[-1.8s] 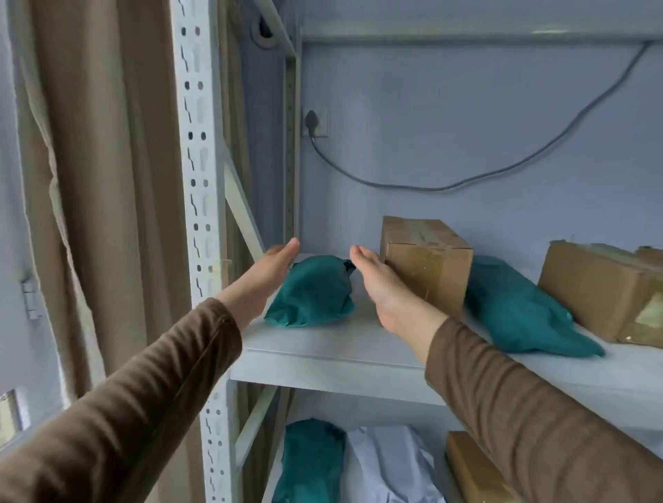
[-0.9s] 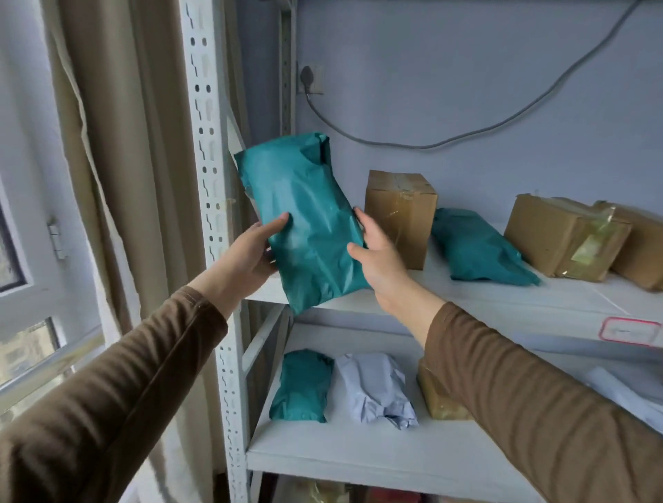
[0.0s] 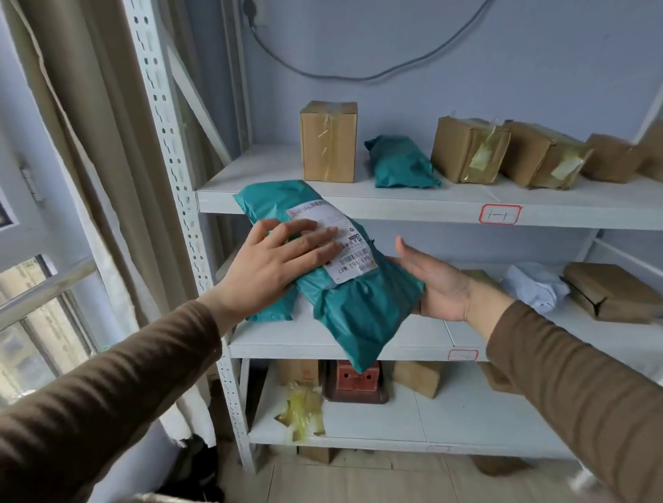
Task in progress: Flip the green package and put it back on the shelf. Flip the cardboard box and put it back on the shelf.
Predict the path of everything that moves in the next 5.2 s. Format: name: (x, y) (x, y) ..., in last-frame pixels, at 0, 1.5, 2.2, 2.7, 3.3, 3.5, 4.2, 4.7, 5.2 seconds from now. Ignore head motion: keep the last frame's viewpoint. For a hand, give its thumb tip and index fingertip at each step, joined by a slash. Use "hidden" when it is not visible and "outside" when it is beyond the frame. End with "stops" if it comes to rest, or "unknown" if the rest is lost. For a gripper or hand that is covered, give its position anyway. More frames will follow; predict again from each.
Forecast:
green plastic mailer package: (334, 268) (256, 149) (250, 160) stops
large cardboard box: (329, 141) (329, 141) (329, 141) (328, 131) (375, 166) (389, 175) (399, 235) (351, 209) (328, 205)
left hand: (313, 262)/(335, 237) (244, 161)/(235, 160) (297, 96)/(291, 106) (304, 112)/(306, 115) (334, 190)/(323, 120) (374, 212)/(316, 149) (359, 310)/(329, 245) (317, 221)/(307, 205) (279, 228)/(322, 232)
right hand: (390, 240)/(360, 265) (268, 158)/(270, 160) (346, 102)/(351, 91) (340, 110)/(352, 118) (431, 198)/(407, 195) (456, 229)/(420, 219) (428, 262)/(414, 256) (399, 240)/(394, 238) (375, 228)/(375, 199)

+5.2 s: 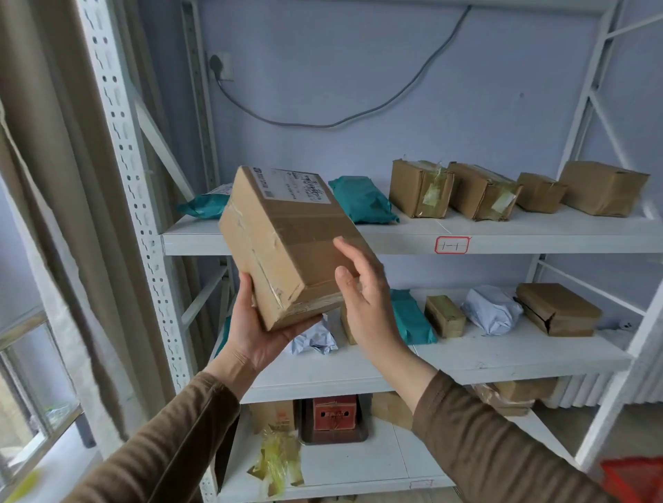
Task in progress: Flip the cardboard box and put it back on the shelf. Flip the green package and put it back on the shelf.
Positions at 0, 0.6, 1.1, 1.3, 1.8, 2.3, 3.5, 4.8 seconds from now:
large cardboard box: (295, 245) (312, 243) (319, 204) (299, 191) (292, 190) stops
green plastic mailer package: (364, 200) (364, 200) (364, 200) (364, 200) (364, 200) (364, 200) (444, 266) (454, 258)
left hand: (248, 269)/(290, 270) (252, 267)/(291, 269) (285, 211)/(293, 215) (273, 182)/(276, 193) (271, 163)/(269, 185) (329, 151)/(321, 129) (448, 261)/(447, 265) (456, 276)/(434, 267)
right hand: (338, 266)/(337, 240) (366, 262)/(350, 265) (352, 198)/(356, 220) (325, 173)/(335, 196) (307, 181)/(318, 190) (369, 175)/(375, 165) (512, 283)/(490, 263) (477, 272)/(465, 259)

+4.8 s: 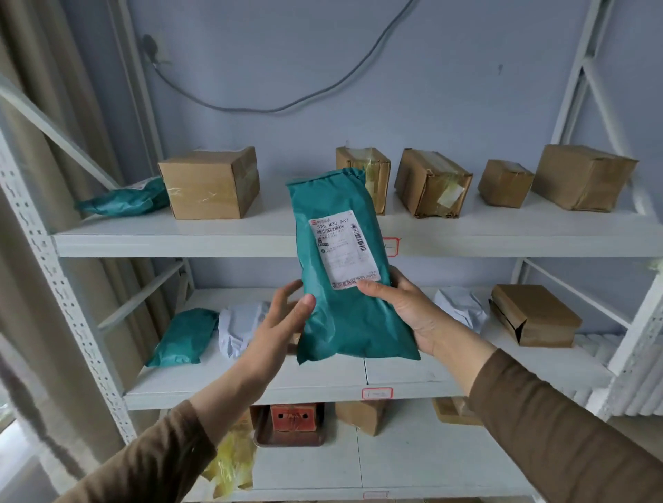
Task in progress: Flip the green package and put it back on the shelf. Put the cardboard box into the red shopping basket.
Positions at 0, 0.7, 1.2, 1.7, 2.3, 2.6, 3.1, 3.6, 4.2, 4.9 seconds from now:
green plastic mailer package: (346, 268) (303, 197) stops
taped cardboard box with handwritten label: (365, 171) (365, 171) (365, 171) (361, 181) (415, 180) (461, 215) (463, 278) (431, 278) (425, 284) (458, 270)
left hand: (315, 295)/(310, 281) (289, 201)/(285, 198) (291, 182)/(279, 167) (356, 163)/(357, 172) (391, 196)/(394, 193) (505, 252)/(431, 205) (469, 263)/(450, 280) (485, 351)/(407, 265) (405, 292)/(426, 293) (462, 284)/(450, 276)
right hand: (355, 288)/(361, 270) (321, 209)/(327, 194) (348, 183)/(344, 179) (373, 170)/(376, 171) (455, 198)/(445, 195) (540, 266)/(503, 257) (548, 285)/(519, 283) (502, 332)/(492, 296) (512, 312)/(473, 285) (512, 308)/(490, 277)

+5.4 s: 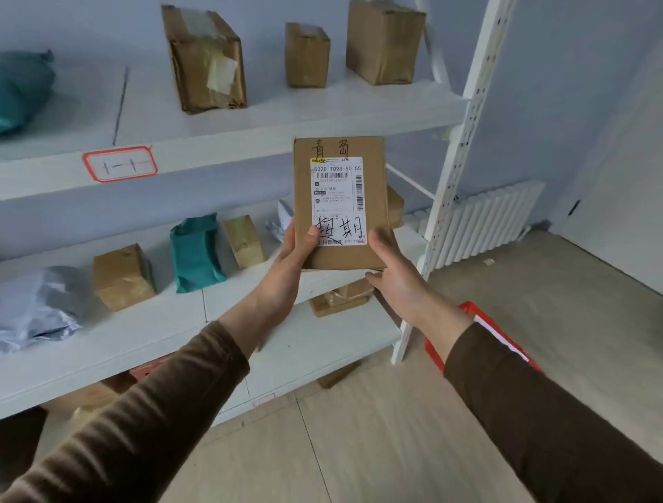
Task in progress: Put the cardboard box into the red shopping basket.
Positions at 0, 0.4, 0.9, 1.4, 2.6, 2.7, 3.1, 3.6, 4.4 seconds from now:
taped cardboard box with handwritten label: (342, 203) (455, 254) (585, 293) (574, 276) (498, 319) (489, 327) (459, 344) (448, 349) (458, 338)
left hand: (318, 227)/(317, 213) (435, 266)/(430, 260) (578, 299)/(554, 292) (567, 277)/(557, 281) (510, 325)/(500, 332) (500, 334)/(492, 340) (468, 353)/(468, 355) (457, 359)/(456, 362) (484, 304)/(489, 304)
right hand: (365, 229)/(365, 217) (471, 278)/(467, 272) (613, 312)/(600, 307) (599, 287)/(591, 290) (515, 318)/(512, 321) (505, 326)/(501, 329) (475, 345)/(472, 348) (467, 355)/(465, 354) (498, 297)/(493, 298)

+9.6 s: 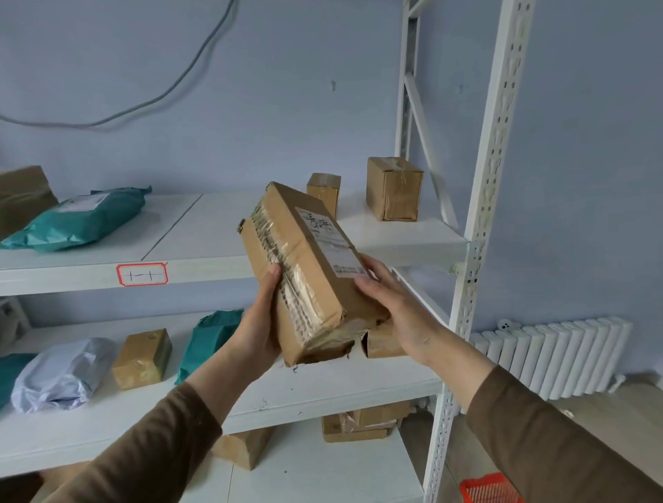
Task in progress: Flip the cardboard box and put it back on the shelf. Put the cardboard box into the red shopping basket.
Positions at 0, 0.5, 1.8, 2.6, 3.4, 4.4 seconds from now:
worn oblong cardboard box: (311, 272) (309, 255) (198, 195) (182, 203) stops
small cardboard box: (323, 192) (323, 192) (323, 192) (323, 192) (323, 195) (373, 280)
left hand: (279, 266)/(308, 274) (264, 255)/(309, 262) (173, 183)/(185, 192) (159, 166)/(149, 155) (309, 185)/(314, 189) (353, 279)/(350, 279)
right hand: (351, 278)/(349, 259) (329, 285)/(341, 248) (206, 179)/(203, 197) (198, 180)/(213, 188) (330, 186)/(332, 195) (407, 277)/(382, 283)

